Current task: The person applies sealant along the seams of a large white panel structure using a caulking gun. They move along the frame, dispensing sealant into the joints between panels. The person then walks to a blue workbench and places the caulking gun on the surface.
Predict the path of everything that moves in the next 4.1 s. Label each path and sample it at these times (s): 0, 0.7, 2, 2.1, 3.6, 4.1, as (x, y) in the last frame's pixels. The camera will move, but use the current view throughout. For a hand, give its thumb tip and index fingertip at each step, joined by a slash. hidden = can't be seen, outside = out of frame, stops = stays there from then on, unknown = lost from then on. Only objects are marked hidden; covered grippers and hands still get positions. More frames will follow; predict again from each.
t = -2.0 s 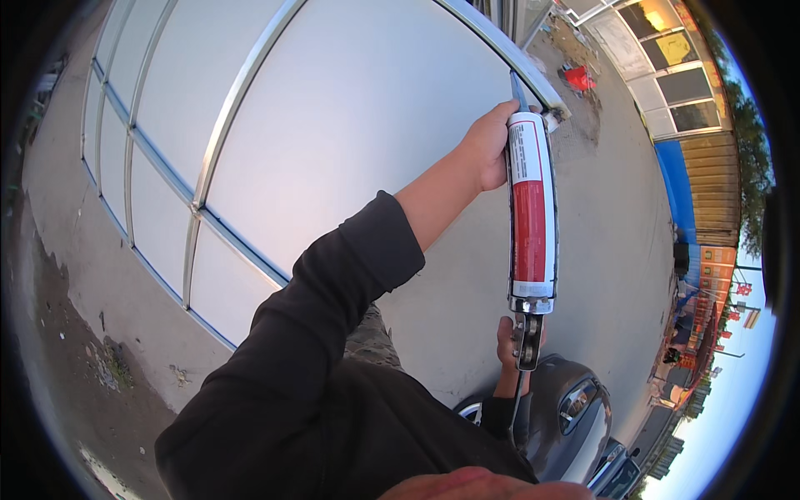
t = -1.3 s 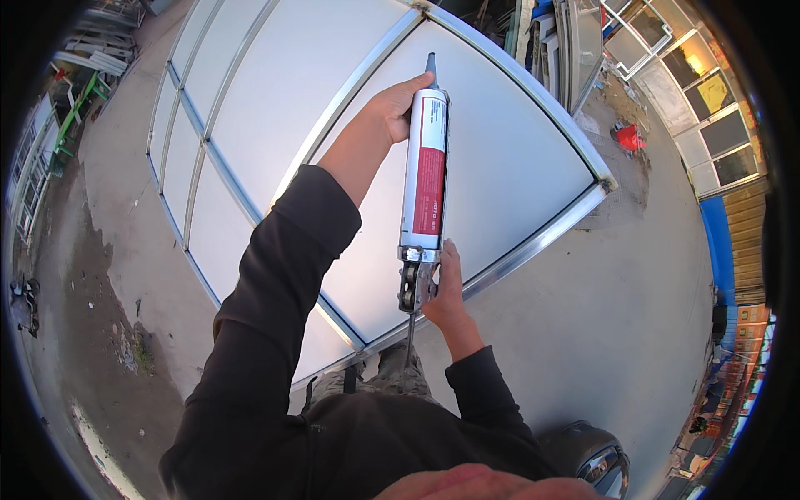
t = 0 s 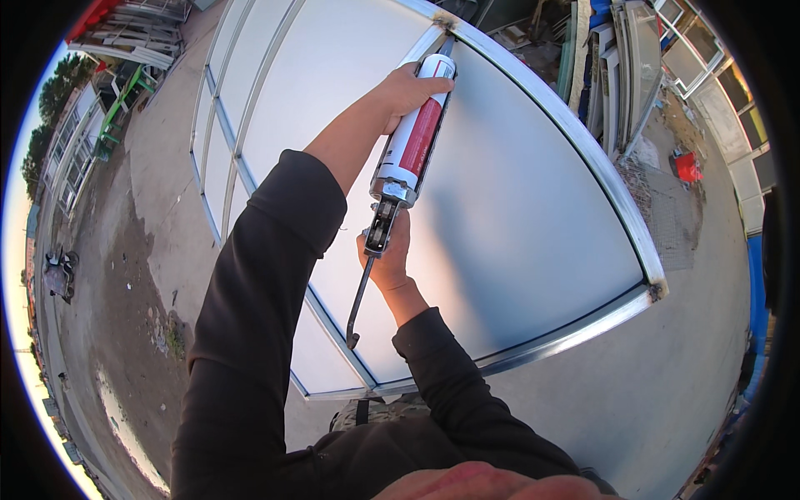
metal caulking gun with red and white cartridge: (406, 152) (402, 155) (365, 352) (367, 351) (366, 353) (352, 378)
left hand: (456, 86)/(432, 77) (452, 82)/(426, 72) (349, 365)/(368, 351) (353, 365)/(371, 349) (373, 362)/(375, 351) (347, 378)/(355, 367)
right hand: (372, 231)/(380, 211) (360, 231)/(374, 214) (382, 391)/(386, 376) (384, 390)/(388, 375) (390, 384)/(389, 355) (372, 421)/(381, 386)

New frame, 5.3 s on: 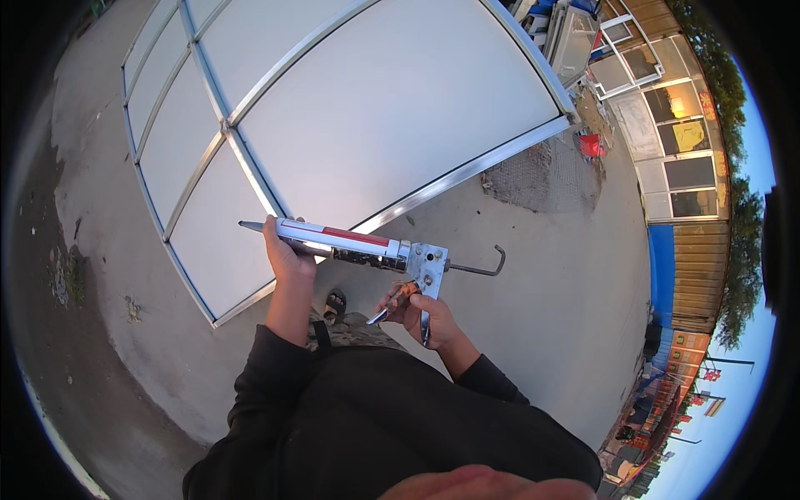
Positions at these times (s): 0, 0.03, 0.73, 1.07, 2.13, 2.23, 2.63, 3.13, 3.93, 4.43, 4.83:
metal caulking gun with red and white cartridge: (372, 251) (376, 249) (350, 205) (355, 147) (389, 77) (391, 78) (419, 82) (419, 88) (412, 88) (371, 188) (340, 212)
left hand: (267, 218)/(280, 222) (268, 214)/(282, 218) (302, 153)/(324, 165) (367, 87)/(395, 120) (322, 129)/(364, 109) (323, 125)/(366, 104) (369, 102)/(399, 93) (370, 104)/(400, 97) (354, 107)/(384, 102) (306, 246)/(346, 217) (294, 312)/(315, 275)
right hand: (417, 298)/(393, 288) (418, 297)/(394, 288) (356, 274)/(356, 255) (397, 161)/(410, 140) (512, 89)/(493, 66) (516, 94)/(497, 75) (523, 114)/(514, 106) (515, 117)/(508, 111) (520, 117)/(512, 112) (490, 189)/(459, 180) (441, 151)/(410, 146)

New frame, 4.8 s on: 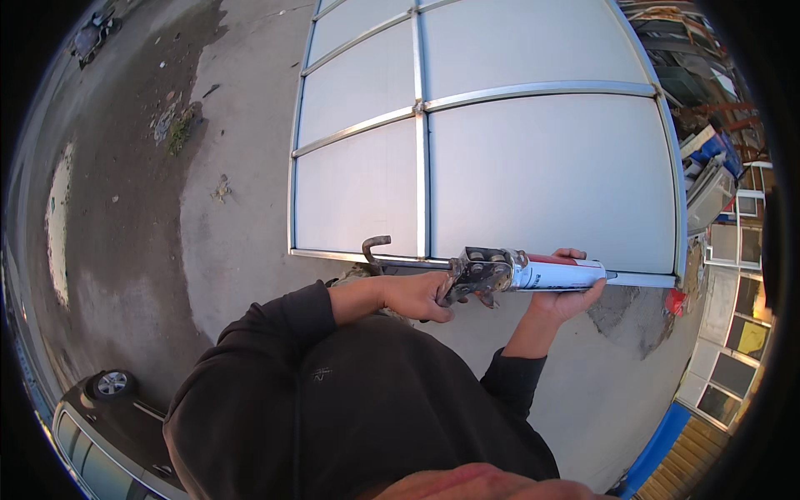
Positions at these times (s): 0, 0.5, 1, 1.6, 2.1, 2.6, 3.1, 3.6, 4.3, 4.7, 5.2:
metal caulking gun with red and white cartridge: (519, 271) (381, 263) (127, 258) (101, 229) (126, 128) (177, 35) (225, 5) outside outside outside outside
left hand: (443, 318)/(469, 299) (322, 270)/(354, 244) (122, 251)/(126, 248) (97, 224)/(103, 224) (119, 121)/(130, 120) (176, 29)/(185, 30) outside outside (195, 85)/(196, 98) (241, 45)/(249, 50) outside
right hand: (603, 279)/(586, 257) (455, 205)/(424, 189) (175, 266)/(186, 254) (139, 211)/(142, 206) (134, 150)/(142, 136) (150, 59)/(158, 50) (201, 15)/(205, 6) outside outside outside outside

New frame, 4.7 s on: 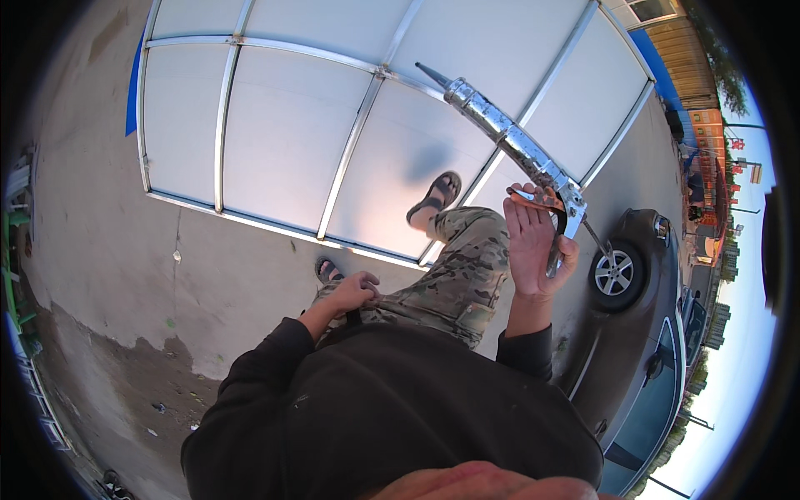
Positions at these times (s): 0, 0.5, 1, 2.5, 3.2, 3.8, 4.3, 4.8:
metal caulking gun with red and white cartridge: (528, 155) (538, 80) (537, 71) outside outside outside outside (499, 2)
left hand: (372, 297)/(376, 287) (408, 57)/(412, 55) outside (312, 278)/(313, 288) (321, 287)/(323, 294) (319, 297)/(322, 303) (322, 291)/(323, 298) (310, 316)/(312, 322)
right hand: (565, 238)/(538, 185) (593, 178)/(562, 122) (586, 179)/(563, 129) outside outside outside outside (491, 25)/(494, 13)

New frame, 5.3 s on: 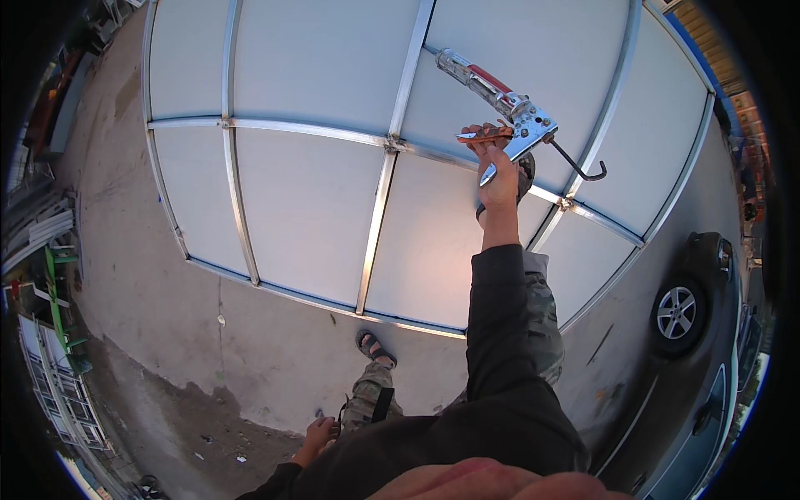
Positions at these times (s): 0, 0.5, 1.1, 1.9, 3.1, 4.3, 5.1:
metal caulking gun with red and white cartridge: (500, 96) (503, 121) (533, 125) (541, 14) (521, 64) (483, 172) (469, 107)
left hand: (330, 418)/(334, 419) (380, 214)/(384, 214) (445, 32)/(461, 42) (335, 297)/(344, 305) (335, 337)/(345, 344) (331, 364)/(341, 369) (337, 371)/(344, 376)
right hand: (493, 147)/(494, 121) (497, 181)/(494, 147) (548, 210)/(531, 163) (552, 52)/(542, 29) (529, 107)/(521, 82) (490, 228)/(481, 207) (496, 142)/(479, 141)

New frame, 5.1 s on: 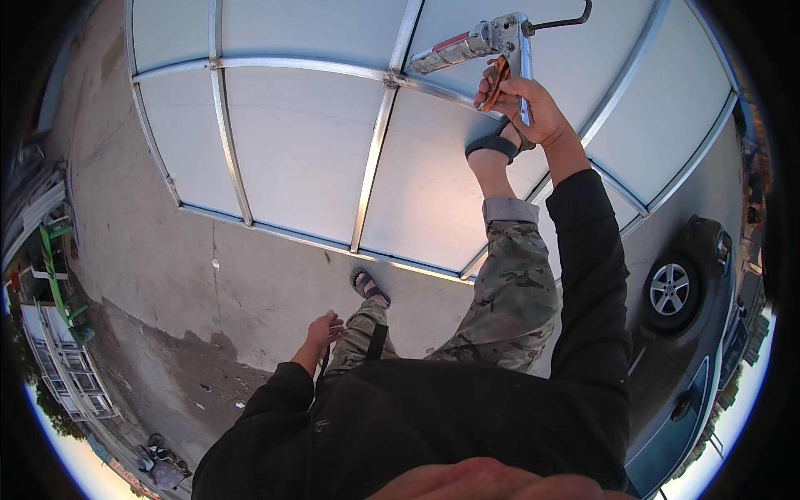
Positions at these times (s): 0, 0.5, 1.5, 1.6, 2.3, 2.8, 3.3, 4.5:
metal caulking gun with red and white cartridge: (478, 43) (501, 38) (570, 70) (574, 73) (564, 136) (538, 98) (500, 60) (573, 71)
left hand: (330, 310)/(337, 315) (336, 288)/(341, 294) (462, 146)/(468, 153) (473, 130)/(481, 138) (468, 85)/(484, 89) (443, 71)/(461, 72) (424, 58)/(446, 56) (395, 226)/(399, 234)
right hand: (505, 81)/(486, 77) (550, 65)/(525, 69) (613, 96)/(591, 91) (617, 104)/(595, 95) (603, 214)/(584, 181) (586, 159)/(557, 130) (545, 94)/(516, 81) (629, 95)/(603, 94)

